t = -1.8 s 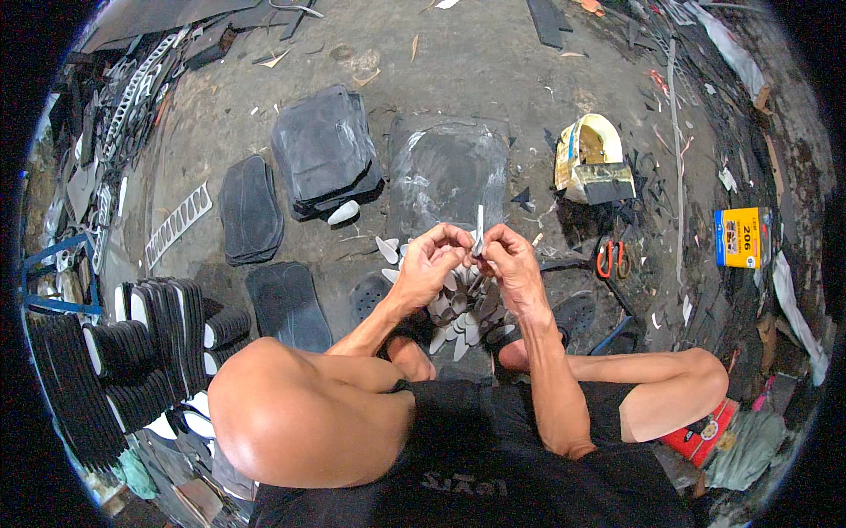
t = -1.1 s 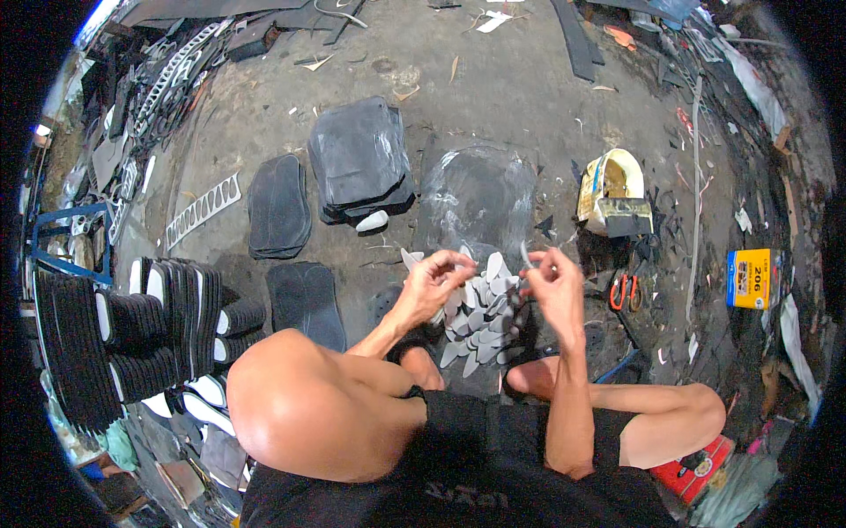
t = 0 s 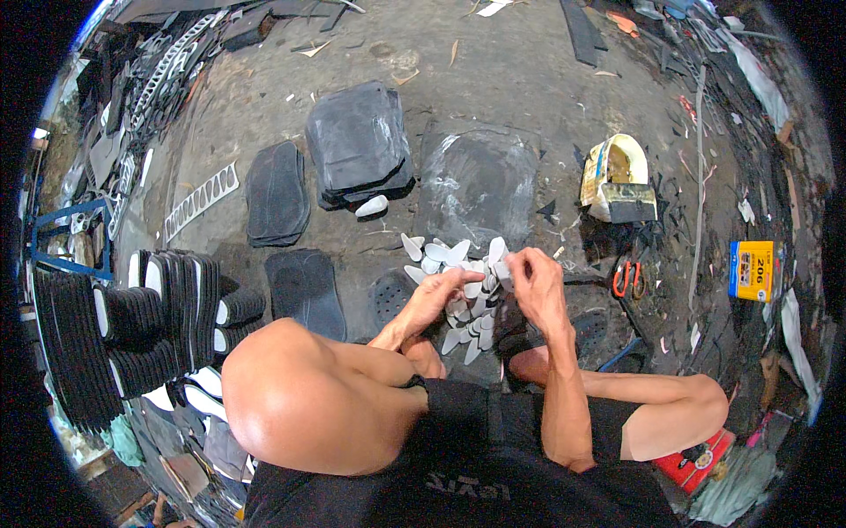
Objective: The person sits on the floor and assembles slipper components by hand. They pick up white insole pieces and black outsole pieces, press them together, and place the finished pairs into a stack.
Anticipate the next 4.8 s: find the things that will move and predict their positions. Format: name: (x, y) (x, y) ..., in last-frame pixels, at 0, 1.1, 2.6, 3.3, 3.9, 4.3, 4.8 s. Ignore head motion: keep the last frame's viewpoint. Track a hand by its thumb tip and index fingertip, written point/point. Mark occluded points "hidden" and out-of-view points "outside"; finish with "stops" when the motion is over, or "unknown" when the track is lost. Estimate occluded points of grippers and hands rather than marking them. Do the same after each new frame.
small stack of white teardrop inserts: (371, 206) (371, 206) (381, 207) (470, 246) (462, 250) (458, 241) (471, 252)
white teardrop insert: (504, 268) (431, 249) (407, 241) stops
left hand: (460, 270)/(480, 286) (432, 269)/(432, 229) (383, 217)/(367, 188) (474, 266)/(470, 234) (463, 265)/(459, 234) (463, 260)/(456, 226) (477, 268)/(474, 238)
right hand: (510, 258)/(518, 266) (434, 247)/(444, 252) (522, 244)/(537, 243) (484, 234)/(479, 248) (487, 254)/(491, 257) (506, 236)/(504, 246) (482, 239)/(481, 246)

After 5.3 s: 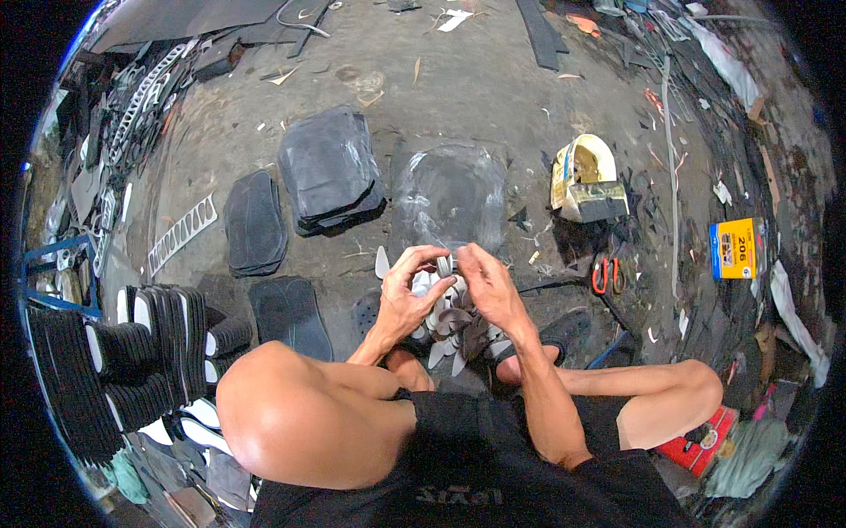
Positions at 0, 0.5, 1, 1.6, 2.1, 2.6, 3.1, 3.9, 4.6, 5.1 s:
small stack of white teardrop inserts: (444, 265) (432, 264) (412, 252) (422, 249) (441, 267) (442, 269) (447, 270) (420, 245) (443, 266) (406, 259)
left hand: (451, 280)/(443, 252) (440, 279)/(430, 248) (420, 265)/(411, 241) (429, 265)/(414, 234) (447, 282)/(440, 253) (448, 285)/(439, 260) (454, 284)/(450, 259) (426, 255)/(408, 239) (446, 287)/(437, 267) (409, 264)/(397, 253)
right hand: (460, 255)/(465, 268) (466, 263)/(476, 271) (475, 259)/(483, 265) (470, 271)/(477, 275) (448, 255)/(448, 260) (447, 259)/(450, 264) (454, 254)/(453, 273) (477, 272)/(479, 274) (453, 262)/(462, 270) (520, 238)/(519, 246)

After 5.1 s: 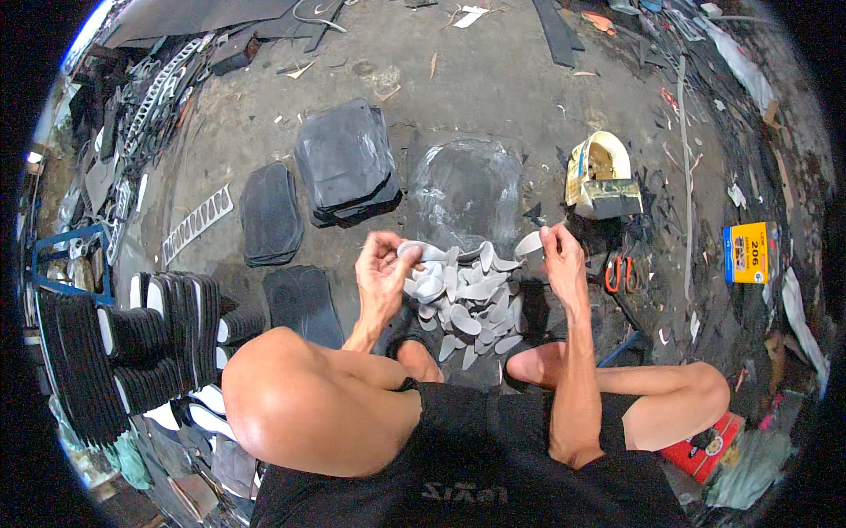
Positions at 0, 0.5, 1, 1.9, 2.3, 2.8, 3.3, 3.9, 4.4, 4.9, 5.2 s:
stack of black rubber sole sheets: (348, 161) (348, 161) (348, 161) (348, 162) (346, 152) (426, 181) (485, 181) (486, 172) stops
black rubber sole sheet: hidden hidden hidden hidden hidden (428, 176) (481, 175) (482, 171) (482, 171) (476, 154) (475, 119)
white teardrop insert: hidden hidden hidden hidden hidden hidden hidden hidden hidden (445, 231) (480, 201)
left hand: (423, 255)/(411, 245) (434, 253)/(429, 236) (410, 256)/(406, 241) (328, 164)/(314, 181) (340, 155)/(328, 155) (385, 192)/(415, 177) (420, 182)/(449, 153) (409, 257)/(401, 260) (438, 291)/(437, 274) (439, 245)/(445, 226) (477, 232)/(485, 206)
right hand: (535, 233)/(533, 242) (496, 240)/(497, 227) (477, 280)/(480, 273) (510, 248)/(515, 253) (477, 234)/(482, 239) (514, 206)/(493, 194) (495, 221)/(489, 221) (551, 19)/(572, 28) (505, 238)/(497, 195) (507, 190)/(501, 185) (516, 152)/(511, 141)

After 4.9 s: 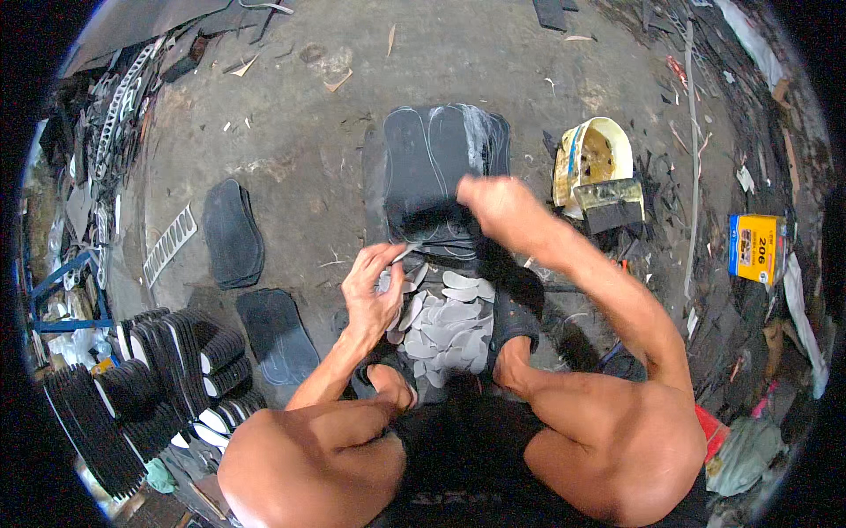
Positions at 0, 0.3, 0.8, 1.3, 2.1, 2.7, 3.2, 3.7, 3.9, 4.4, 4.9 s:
black rubber sole sheet: (436, 158) (423, 127) (542, 24) (432, 163) (430, 145) (438, 169) (435, 184) (420, 120) (429, 162) (427, 138) (430, 147)
white teardrop insert: (406, 251) (449, 207) (457, 209) (457, 209) (457, 209) hidden hidden hidden hidden hidden hidden
white teardrop insert: hidden hidden hidden hidden hidden hidden (421, 279) (434, 249) (440, 236) (455, 203) (457, 207)
left hand: (401, 266)/(406, 246) (447, 242)/(454, 214) (454, 240)/(459, 214) (452, 241)/(447, 232) (453, 230)/(455, 209) (430, 243)/(429, 214) (420, 288)/(417, 276) (446, 229)/(448, 207) (455, 245)/(453, 229) (458, 231)/(455, 208) (458, 229)/(452, 209)
right hand: (477, 199)/(471, 191) (481, 166)/(474, 151) (582, 55)/(565, 28) (459, 231)/(456, 205) (470, 203)/(470, 194) (462, 179)/(484, 173) (467, 252)/(444, 225) (467, 202)/(454, 169) (467, 230)/(457, 203) (477, 191)/(478, 182) (472, 202)/(470, 193)

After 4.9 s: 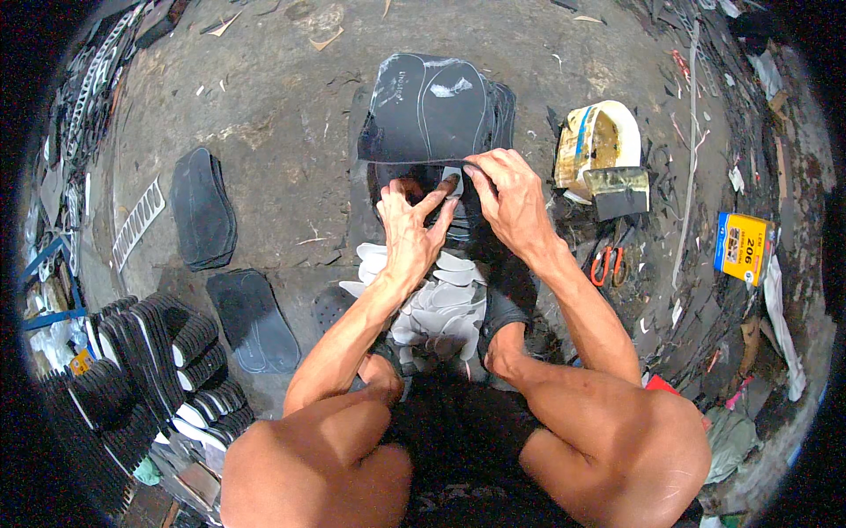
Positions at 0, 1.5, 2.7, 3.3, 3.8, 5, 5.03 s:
black rubber sole sheet: (427, 112) (265, 161) (265, 161) (265, 161) (265, 161) hidden hidden
black rubber sole sheet: hidden (435, 144) (421, 132) (421, 96) (422, 115) (266, 163) (266, 163)
black rubber sole sheet: hidden hidden hidden hidden hidden (430, 132) (438, 116)
left hand: (452, 205)/(447, 182) (374, 275)/(382, 251) (441, 223)/(440, 206) (447, 207)/(445, 179) (448, 199)/(441, 176) (372, 257)/(369, 238) (377, 249)/(375, 229)
right hand: (472, 176)/(470, 166) (478, 210)/(468, 176) (465, 209)/(452, 187) (476, 144)/(476, 144) (465, 172)/(462, 166) (482, 190)/(463, 164) (489, 164)/(475, 137)

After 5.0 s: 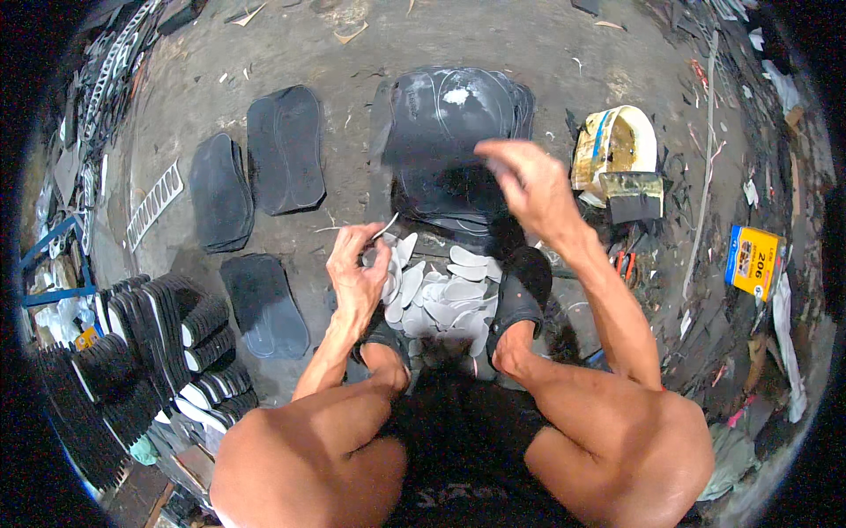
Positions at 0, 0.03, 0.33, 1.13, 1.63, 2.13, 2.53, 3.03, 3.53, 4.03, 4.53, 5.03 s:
black rubber sole sheet: (449, 121) (458, 106) (435, 96) (447, 114) (446, 111) (387, 106) (286, 145) stops
black rubber sole sheet: hidden hidden hidden hidden hidden (453, 134) (453, 134) (453, 134) (453, 134) (438, 138) (487, 27) (454, 13)
white teardrop insert: hidden hidden hidden hidden hidden hidden hidden hidden hidden hidden (399, 261) (463, 179)
left hand: (387, 243)/(385, 224) (392, 236)/(392, 215) (458, 204)/(466, 175) (464, 194)/(464, 169) (467, 187)/(458, 172) (342, 169)/(315, 163) (269, 202)/(239, 209) (400, 260)/(388, 240) (402, 259)/(400, 249) (354, 242)/(359, 243) (404, 283)/(405, 262) (469, 201)/(462, 186)
right hand: (499, 181)/(481, 155) (507, 155)/(494, 128) (490, 162)/(478, 130) (484, 170)/(479, 160) (480, 172)/(478, 159) (504, 162)/(504, 141) (473, 203)/(465, 153) (479, 209)/(469, 186) (495, 200)/(469, 179) (497, 208)/(478, 186) (613, 89)/(599, 53) (599, 91)/(585, 56)

